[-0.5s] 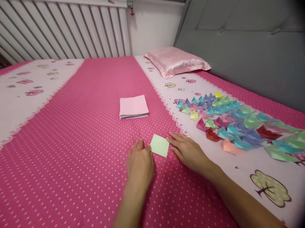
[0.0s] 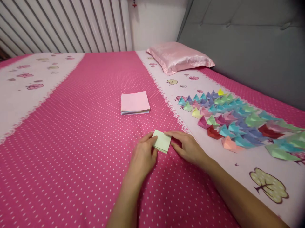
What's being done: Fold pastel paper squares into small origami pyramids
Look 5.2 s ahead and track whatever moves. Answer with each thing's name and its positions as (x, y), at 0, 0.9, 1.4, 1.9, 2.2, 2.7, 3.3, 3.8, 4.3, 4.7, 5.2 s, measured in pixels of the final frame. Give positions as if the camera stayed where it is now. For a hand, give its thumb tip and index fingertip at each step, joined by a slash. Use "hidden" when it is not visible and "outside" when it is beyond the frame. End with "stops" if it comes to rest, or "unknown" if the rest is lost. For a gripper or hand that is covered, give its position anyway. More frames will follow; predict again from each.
light green origami paper: (162, 141) (160, 142) (161, 142) (160, 142) (160, 142) (162, 133) (162, 135) stops
left hand: (154, 148)/(160, 137) (152, 141)/(155, 142) (155, 141)/(155, 139) (147, 143)/(153, 137) (147, 144)/(154, 138) (161, 148)/(161, 134) (161, 138)/(164, 141) (163, 139)/(166, 141) (162, 138)/(167, 139) (160, 137)/(165, 138) (166, 138)/(166, 137)
right hand: (174, 141)/(164, 133) (167, 140)/(164, 138) (162, 140)/(161, 135) (173, 139)/(163, 134) (174, 141)/(161, 133) (167, 135)/(164, 136) (169, 136)/(170, 122) (172, 136)/(169, 129) (167, 142)/(160, 139) (167, 142)/(161, 139) (167, 138)/(169, 133)

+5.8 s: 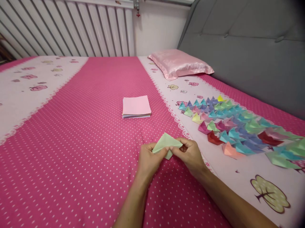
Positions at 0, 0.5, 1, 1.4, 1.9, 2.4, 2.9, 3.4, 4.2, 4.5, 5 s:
light green origami paper: (167, 144) (162, 144) (166, 143) (167, 144) (172, 146) (177, 137) (168, 138) (169, 139) (162, 138) stops
left hand: (170, 147)/(168, 154) (164, 145)/(162, 152) (168, 145)/(169, 151) (167, 148)/(167, 148) (165, 150)/(163, 153) (155, 144)/(156, 145) (164, 143)/(165, 138) (163, 145)/(163, 141) (165, 143)/(163, 139) (168, 145)/(165, 140) (168, 143)/(167, 141)
right hand: (170, 147)/(171, 148) (176, 144)/(176, 145) (168, 147)/(166, 141) (166, 148)/(167, 147) (170, 149)/(173, 152) (178, 137)/(175, 135) (173, 140)/(171, 141) (177, 138)/(180, 137) (172, 143)/(170, 140) (170, 144)/(169, 144) (171, 144)/(168, 140)

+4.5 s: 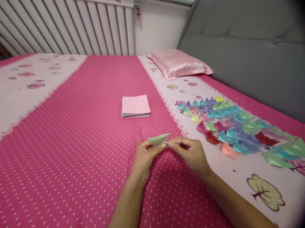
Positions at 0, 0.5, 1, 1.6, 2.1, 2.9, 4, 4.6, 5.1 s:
light green origami paper: (160, 139) (161, 140) (160, 141) (166, 143) (169, 145) (170, 145) (168, 145) (161, 144) (160, 143)
left hand: (167, 145)/(164, 139) (167, 143)/(166, 140) (167, 143)/(165, 142) (167, 142)/(168, 141) (163, 142)/(163, 140) (168, 144)/(160, 136) (165, 141)/(167, 143) (153, 136)/(158, 139) (154, 137)/(159, 139)
right hand: (169, 143)/(168, 144) (170, 143)/(167, 139) (171, 143)/(170, 144) (170, 144)/(169, 137) (170, 144)/(169, 138) (169, 145)/(173, 137) (170, 144)/(170, 144) (167, 146)/(164, 143) (167, 146)/(164, 142)

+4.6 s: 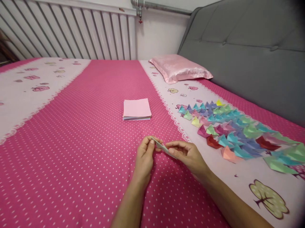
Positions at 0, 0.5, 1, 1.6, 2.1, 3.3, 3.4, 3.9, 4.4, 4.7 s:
light green origami paper: (162, 148) (161, 146) (163, 145) (160, 145) (159, 145) (166, 143) stops
left hand: (155, 139)/(159, 142) (155, 140)/(160, 142) (161, 141)/(161, 134) (163, 142)/(162, 135) (157, 139)/(160, 135) (168, 145)/(169, 145) (167, 145)/(169, 145) (167, 143)/(167, 140) (166, 143)/(164, 140) (167, 144)/(166, 142)
right hand: (169, 149)/(165, 146) (168, 149)/(165, 146) (168, 149)/(166, 147) (168, 150)/(165, 148) (167, 151)/(164, 147) (176, 145)/(174, 141) (178, 146)/(173, 144) (175, 146)/(174, 145) (179, 145)/(178, 143) (180, 144)/(178, 143)

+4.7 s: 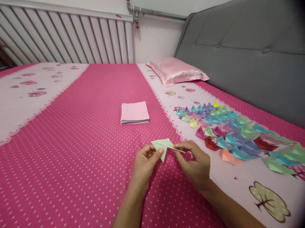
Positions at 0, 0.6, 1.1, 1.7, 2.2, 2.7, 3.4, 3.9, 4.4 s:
light green origami paper: (164, 147) (165, 146) (160, 150) (164, 145) (162, 153) (163, 153) (166, 150) (170, 151) (167, 150)
left hand: (165, 149)/(164, 146) (165, 152)/(165, 147) (164, 150)/(164, 148) (151, 141)/(162, 145) (160, 156)/(158, 136) (164, 153)/(159, 139) (165, 153)/(166, 153) (164, 151)/(166, 159) (164, 151)/(168, 157)
right hand: (178, 148)/(176, 147) (177, 151)/(172, 145) (172, 155)/(165, 151) (171, 152)/(171, 142) (171, 154)/(171, 146) (170, 156)/(162, 152) (176, 153)/(172, 146) (178, 153)/(175, 143) (173, 156)/(176, 135)

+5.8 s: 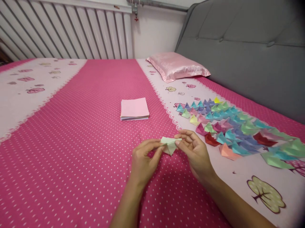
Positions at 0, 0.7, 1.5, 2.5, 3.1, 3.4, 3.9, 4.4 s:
left hand: (162, 147)/(165, 145) (157, 144)/(160, 140) (167, 150)/(171, 148) (165, 149)/(171, 141) (163, 149)/(168, 141) (168, 150)/(172, 141) (171, 152)/(173, 139) (168, 152)/(167, 137)
right hand: (176, 140)/(180, 132) (176, 144)/(178, 132) (175, 142)/(177, 132) (176, 140)/(177, 134) (176, 141)/(176, 133) (176, 144)/(178, 133) (176, 143)/(177, 135) (172, 146)/(175, 139)

